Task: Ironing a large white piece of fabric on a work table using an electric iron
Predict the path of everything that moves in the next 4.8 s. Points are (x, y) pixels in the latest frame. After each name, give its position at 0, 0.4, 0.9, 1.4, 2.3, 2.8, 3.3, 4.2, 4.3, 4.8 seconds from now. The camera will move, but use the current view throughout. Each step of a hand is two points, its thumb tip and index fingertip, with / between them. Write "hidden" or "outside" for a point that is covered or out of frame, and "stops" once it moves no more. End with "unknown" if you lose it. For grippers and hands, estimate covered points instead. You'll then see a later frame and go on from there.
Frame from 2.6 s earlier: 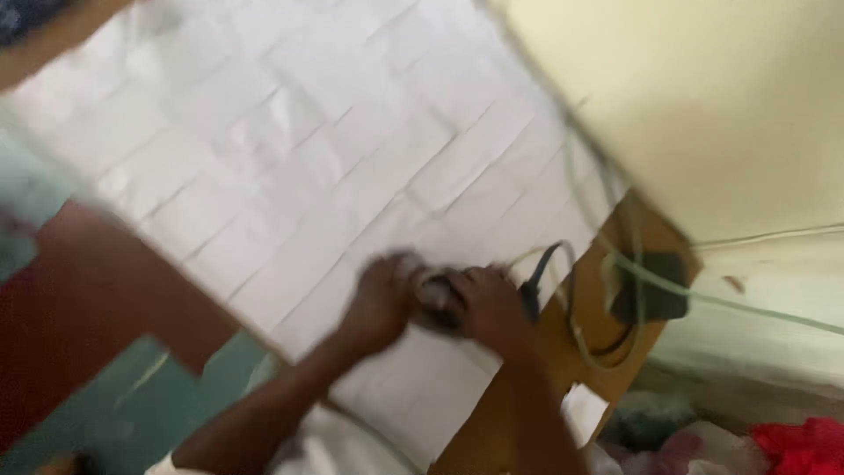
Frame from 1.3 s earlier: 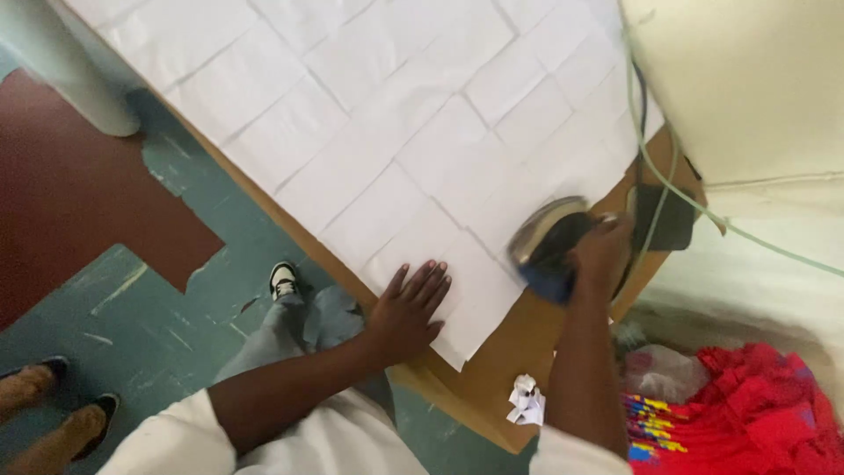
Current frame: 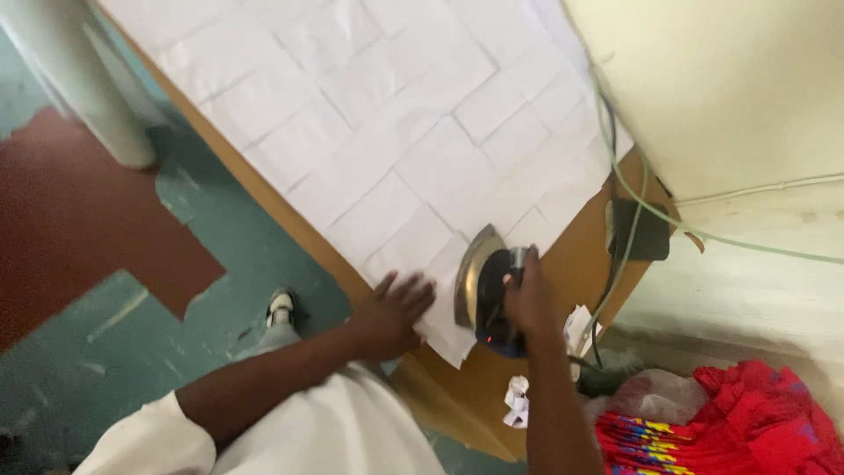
black and blue electric iron: (493, 290) (505, 249) (454, 287) (460, 215) (394, 131) (348, 188) (480, 78) (365, 135) (393, 126) (544, 109)
left hand: (428, 336)/(433, 297) (421, 376)/(439, 363) (401, 272)/(399, 227) (384, 284)/(380, 246) (331, 229)/(314, 194) (311, 133)/(301, 89) (324, 125)/(317, 80) (279, 45)/(287, 1) (278, 42)/outside (301, 50)/(307, 7)
right hand: (511, 272)/(534, 246) (531, 230)/(563, 213) (479, 251)/(505, 237) (475, 179)/(489, 168) (403, 80)/(415, 70) (365, 139)/(386, 138) (517, 30)/(532, 33) (401, 109)/(417, 117) (429, 94)/(444, 107) (580, 69)/(589, 79)

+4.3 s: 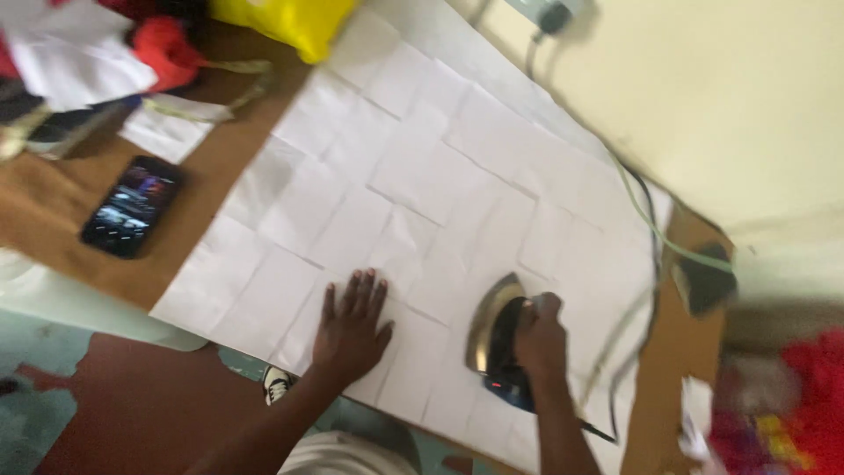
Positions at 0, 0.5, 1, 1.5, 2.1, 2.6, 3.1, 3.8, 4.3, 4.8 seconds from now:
black and blue electric iron: (505, 340) (591, 217) (568, 221) (420, 379) (510, 172) (452, 246) (380, 320) (473, 123) (314, 333) (386, 174)
left hand: (392, 323)/(383, 280) (406, 312)/(397, 271) (402, 316)/(396, 273) (381, 319)/(377, 281) (250, 232)/(207, 203) (237, 244)/(192, 213) (229, 254)/(180, 221) (249, 240)/(199, 208) (213, 262)/(171, 218) (196, 253)/(185, 217)
right hand: (530, 304)/(541, 302) (616, 178)/(625, 179) (597, 191)/(610, 183) (440, 345)/(452, 335) (536, 125)/(546, 125) (471, 203)/(491, 196) (398, 275)/(414, 270) (493, 77)/(505, 77) (334, 294)/(352, 286) (402, 131)/(416, 132)

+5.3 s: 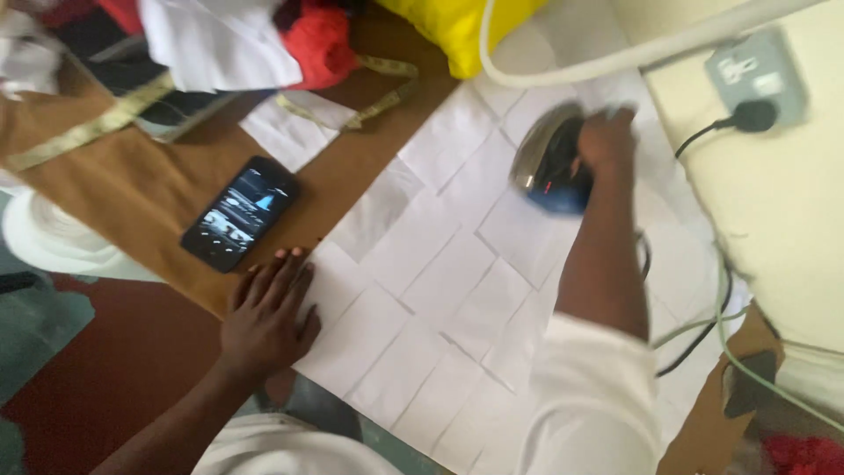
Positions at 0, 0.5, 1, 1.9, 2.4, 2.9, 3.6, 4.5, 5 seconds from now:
black and blue electric iron: (555, 161) (365, 378) (444, 190) (425, 277) (409, 265) (481, 114) (377, 316) (541, 88) (447, 329)
left hand: (315, 309)/(311, 269) (279, 330)/(289, 292) (292, 308)/(300, 273) (286, 320)/(293, 284) (292, 316)/(299, 281) (295, 306)/(304, 274) (282, 318)/(290, 283) (298, 304)/(306, 271) (278, 312)/(287, 280)
right hand: (607, 115)/(620, 112) (401, 334)/(418, 321) (478, 141)/(489, 142) (449, 227)/(467, 227) (439, 216)/(453, 218) (513, 66)/(534, 59) (408, 260)/(422, 258) (575, 33)/(580, 42) (490, 284)/(499, 280)

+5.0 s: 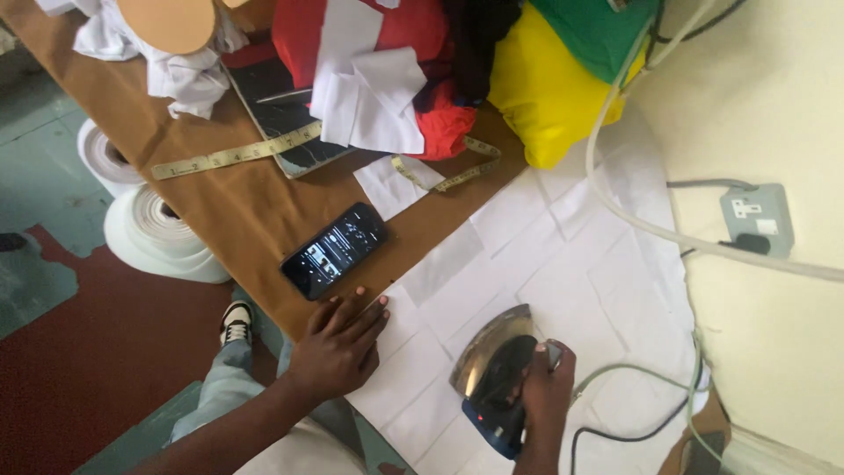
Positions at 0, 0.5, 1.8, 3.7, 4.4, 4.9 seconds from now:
black and blue electric iron: (498, 377) (573, 246) (541, 259) (582, 216) outside (569, 346)
left hand: (373, 341)/(387, 314) (389, 331)/(402, 304) (383, 330)/(396, 304) (389, 331)/(401, 307) (374, 361)/(385, 331) (392, 354)/(408, 328)
right hand: (545, 346)/(549, 342) (611, 221)/(612, 222) (579, 223)/(583, 228) (606, 211)/(617, 202) (478, 454)/(486, 446) (621, 329)/(620, 331)

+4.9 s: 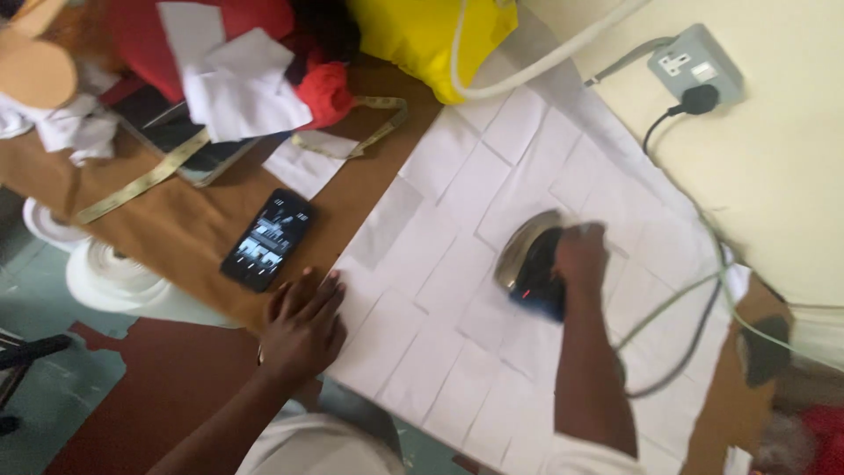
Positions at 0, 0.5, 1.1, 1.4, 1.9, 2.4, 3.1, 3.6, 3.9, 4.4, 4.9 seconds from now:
black and blue electric iron: (537, 265) (588, 191) (453, 374) (484, 289) (556, 133) (498, 241) (494, 368) (578, 201) (584, 186) (534, 438) (582, 342)
left hand: (336, 316)/(343, 286) (349, 311)/(356, 282) (324, 321)/(328, 290) (324, 312)/(329, 284) (334, 306)/(339, 281) (324, 318)/(329, 289) (323, 324)/(329, 295) (337, 320)/(345, 295) (340, 324)/(349, 300) (339, 338)/(338, 306) (464, 338)/(445, 290)
right hand: (578, 229)/(583, 233) (626, 156)/(629, 161) (478, 328)/(489, 323) (509, 246)/(521, 244) (584, 85)/(598, 84) (514, 196)/(530, 187) (528, 331)/(536, 334) (613, 164)/(627, 157) (616, 153)/(618, 154) (554, 403)/(554, 399) (615, 308)/(618, 312)

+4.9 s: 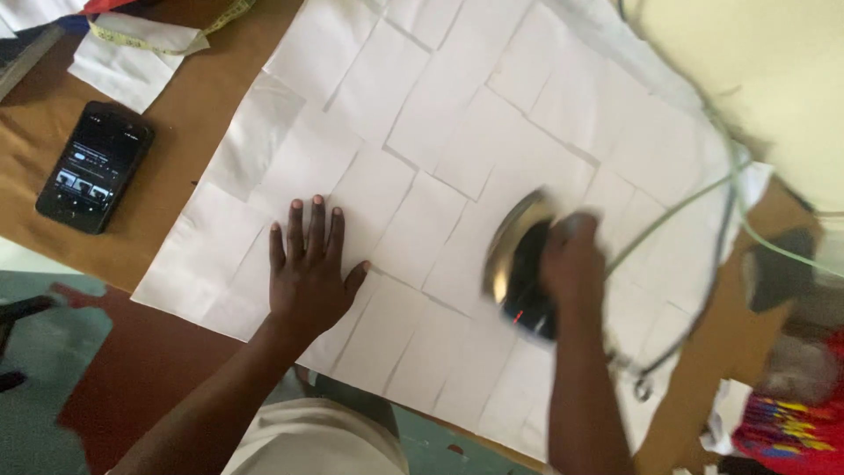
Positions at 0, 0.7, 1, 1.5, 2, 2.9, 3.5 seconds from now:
black and blue electric iron: (525, 264) (564, 216) (479, 404) (552, 301) (648, 164) (547, 420) (659, 183)
left hand: (364, 267)/(335, 211) (372, 274)/(344, 221) (384, 301)/(366, 247) (427, 319)/(412, 268) (434, 310)/(425, 265) (428, 317)/(413, 269) (441, 312)/(426, 264)
right hand: (562, 220)/(570, 226) (598, 176)/(620, 164) (512, 365)/(523, 360) (597, 267)/(607, 271) (695, 119)/(701, 122) (582, 386)/(589, 383) (695, 155)/(704, 153)

